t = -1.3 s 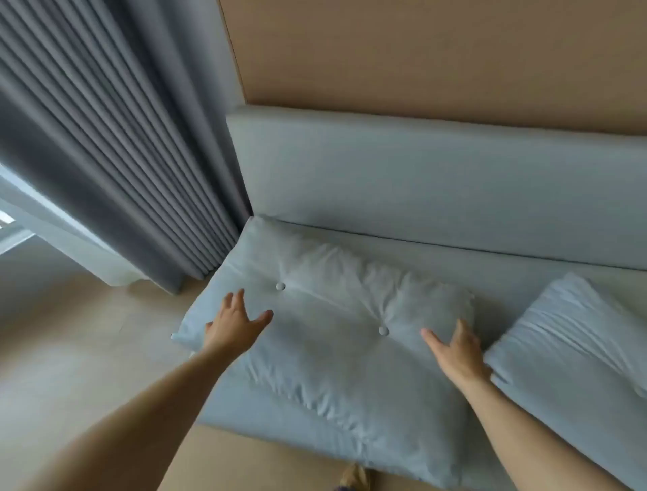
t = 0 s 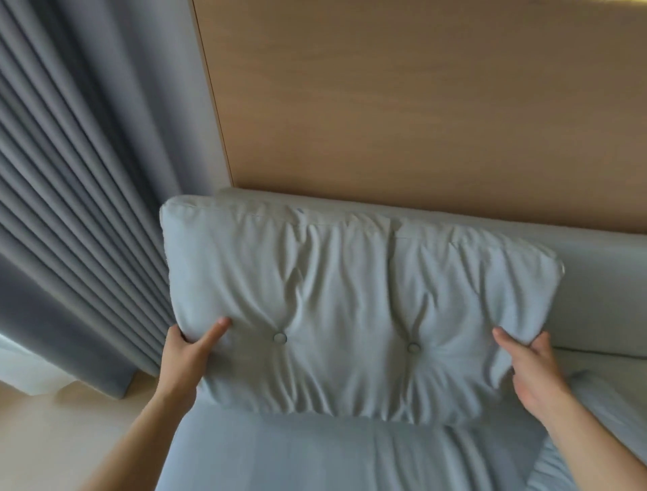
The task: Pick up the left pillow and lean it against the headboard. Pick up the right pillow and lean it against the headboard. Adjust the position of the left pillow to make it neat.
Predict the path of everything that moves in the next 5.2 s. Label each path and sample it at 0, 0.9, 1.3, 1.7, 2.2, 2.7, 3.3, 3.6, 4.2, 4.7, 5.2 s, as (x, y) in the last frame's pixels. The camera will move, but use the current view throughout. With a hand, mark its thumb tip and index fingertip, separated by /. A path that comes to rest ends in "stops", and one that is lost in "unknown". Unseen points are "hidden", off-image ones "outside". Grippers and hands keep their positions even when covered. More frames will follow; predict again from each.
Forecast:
gray button-tufted pillow: (354, 314) (319, 305) (319, 305) (319, 305) (319, 305) (319, 305) (319, 305) (319, 305) (319, 305) (319, 305) (336, 322)
gray button-tufted pillow: (605, 430) (605, 430) (605, 430) (605, 430) outside outside outside (601, 338) (578, 338) stops
left hand: (232, 322)/(205, 321) (277, 326)/(251, 333) outside/(612, 437) outside outside outside outside outside (598, 308)/(578, 242) (294, 280)/(279, 206) (314, 280)/(316, 231)
right hand: (494, 333)/(509, 324) (478, 357)/(525, 348) outside outside outside outside outside outside outside (381, 279)/(391, 212) (380, 336)/(341, 346)

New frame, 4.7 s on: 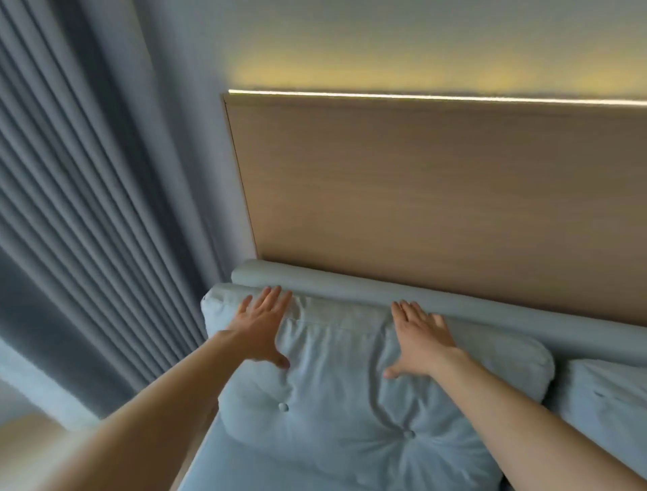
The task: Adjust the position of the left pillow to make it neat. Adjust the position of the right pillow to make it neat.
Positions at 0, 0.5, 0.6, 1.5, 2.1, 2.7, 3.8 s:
gray button-tufted pillow: (359, 390) (351, 387) (350, 388) (358, 380) (372, 385) (440, 390) (440, 390)
gray button-tufted pillow: (605, 415) (605, 415) (605, 415) (605, 415) (605, 415) (605, 415) (628, 443)
left hand: (292, 365)/(286, 287) (316, 363)/(324, 309) (317, 363)/(324, 316) (327, 355)/(338, 307) (328, 358)/(339, 297) outside outside
right hand: (381, 373)/(397, 298) (383, 434)/(345, 435) (394, 438)/(347, 419) (400, 425)/(358, 414) (401, 425)/(359, 428) outside outside

